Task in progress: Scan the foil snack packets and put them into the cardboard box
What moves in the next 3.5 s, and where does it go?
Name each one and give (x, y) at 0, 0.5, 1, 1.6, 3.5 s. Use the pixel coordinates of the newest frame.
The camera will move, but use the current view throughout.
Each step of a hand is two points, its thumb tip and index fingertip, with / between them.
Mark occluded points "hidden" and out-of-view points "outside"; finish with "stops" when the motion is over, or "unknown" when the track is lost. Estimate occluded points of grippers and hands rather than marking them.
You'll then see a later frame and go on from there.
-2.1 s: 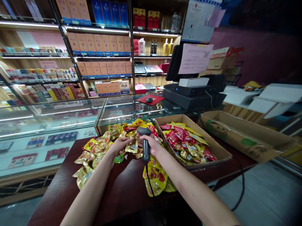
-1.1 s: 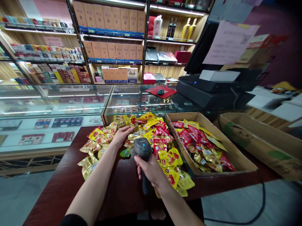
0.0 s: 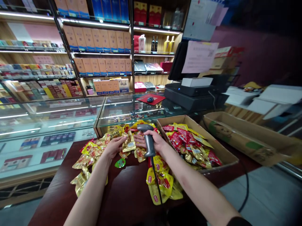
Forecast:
handheld barcode scanner: (148, 139) (168, 138) (233, 147) (196, 141) (145, 149)
gold foil snack packet: (129, 143) (149, 135) (202, 147) hidden hidden
left hand: (127, 138)/(129, 137) (145, 130)/(145, 131) (197, 134)/(196, 136) (154, 131)/(155, 132) (136, 140)/(135, 139)
right hand: (145, 134)/(141, 133) (164, 131)/(163, 131) (227, 138)/(226, 136) (191, 135)/(187, 131) (138, 143)/(138, 143)

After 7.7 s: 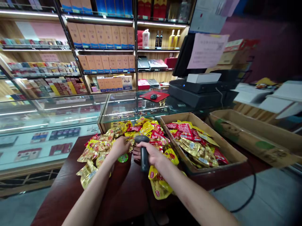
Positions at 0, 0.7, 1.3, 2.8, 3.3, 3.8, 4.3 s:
handheld barcode scanner: (143, 151) (141, 150) (144, 143) (142, 159) (142, 159) (152, 145) (190, 135)
gold foil snack packet: hidden (125, 142) (132, 147) (132, 136) (132, 136) (134, 139) (164, 130)
left hand: (130, 142)/(130, 138) (123, 140)/(123, 145) (132, 142)/(132, 143) (134, 135)/(131, 134) (133, 135)/(130, 134) (135, 135)/(132, 136) (172, 125)/(167, 125)
right hand: (138, 146)/(137, 146) (135, 145)/(134, 143) (138, 139)/(136, 136) (134, 156)/(136, 161) (134, 156)/(136, 160) (148, 140)/(145, 136) (184, 130)/(181, 127)

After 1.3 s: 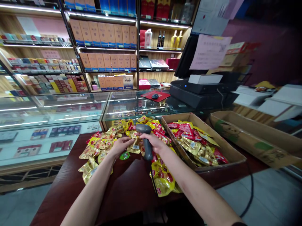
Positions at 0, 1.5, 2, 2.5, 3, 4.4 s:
handheld barcode scanner: (146, 141) (144, 157) (145, 156) (154, 143) (192, 134) hidden
gold foil snack packet: (134, 144) (133, 134) (134, 134) (136, 137) (167, 128) (191, 146)
left hand: (134, 140)/(134, 141) (136, 133)/(133, 132) (135, 133)/(131, 132) (137, 133)/(134, 134) (174, 124)/(169, 124) (140, 139)/(137, 133)
right hand: (140, 137)/(139, 133) (136, 154)/(138, 158) (136, 153)/(138, 157) (150, 138)/(147, 134) (186, 129)/(183, 126) unknown

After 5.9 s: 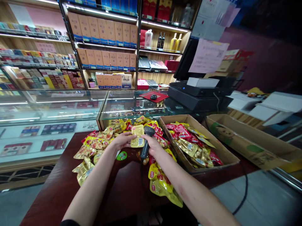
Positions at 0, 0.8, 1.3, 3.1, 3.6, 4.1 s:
handheld barcode scanner: (147, 141) (141, 153) (139, 155) (225, 138) (173, 140) (155, 154)
yellow foil snack packet: (137, 136) (129, 127) (129, 126) (194, 130) (190, 132) (190, 132)
left hand: (137, 136)/(137, 135) (130, 128)/(129, 126) (130, 127)/(129, 125) (197, 130)/(190, 128) (151, 132)/(148, 129) (141, 154)/(145, 147)
right hand: (140, 137)/(141, 135) (133, 152)/(136, 158) (131, 154)/(134, 160) (220, 131)/(217, 128) (168, 134)/(166, 131) (149, 148)/(148, 145)

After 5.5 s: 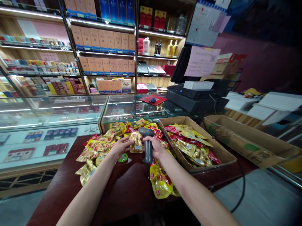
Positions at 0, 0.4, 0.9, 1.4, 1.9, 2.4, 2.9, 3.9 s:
handheld barcode scanner: (147, 144) (145, 152) (139, 162) (139, 163) (156, 142) (205, 133) (186, 165) (164, 149)
gold foil snack packet: (136, 143) (130, 138) (129, 136) (130, 136) (139, 139) (181, 132) (184, 135) (184, 135)
bunch of yellow and red snack packets: (160, 178) (160, 178) (160, 178) (160, 178) (160, 178) (160, 178) (165, 175) (139, 154)
left hand: (134, 140)/(132, 139) (129, 137)/(127, 135) (130, 135)/(127, 135) (130, 136)/(128, 135) (139, 136)/(138, 136) (185, 126)/(180, 123) (176, 184)/(176, 161) (162, 189)/(165, 171)
right hand: (143, 140)/(141, 138) (137, 150)/(138, 150) (131, 161)/(133, 165) (130, 162)/(133, 165) (149, 140)/(149, 136) (197, 128)/(196, 125) (181, 165)/(176, 157) (157, 147)/(156, 144)

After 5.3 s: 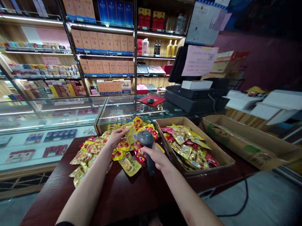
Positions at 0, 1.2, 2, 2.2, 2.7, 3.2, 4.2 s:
handheld barcode scanner: (147, 148) (136, 154) (146, 142) (156, 135) (207, 128) (159, 135) (137, 141)
yellow foil snack packet: (131, 133) (127, 128) (130, 131) (142, 136) (183, 132) stops
yellow foil snack packet: hidden hidden hidden hidden hidden (138, 124) (118, 132)
left hand: (129, 131)/(129, 132) (125, 124)/(127, 123) (129, 126)/(130, 126) (144, 127)/(144, 127) (187, 120)/(183, 119) (135, 128)/(135, 124) (116, 129)/(116, 130)
right hand: (140, 148)/(139, 144) (128, 155)/(130, 157) (138, 143)/(138, 140) (150, 131)/(149, 128) (198, 122)/(198, 119) (152, 133)/(151, 131) (130, 136)/(131, 140)

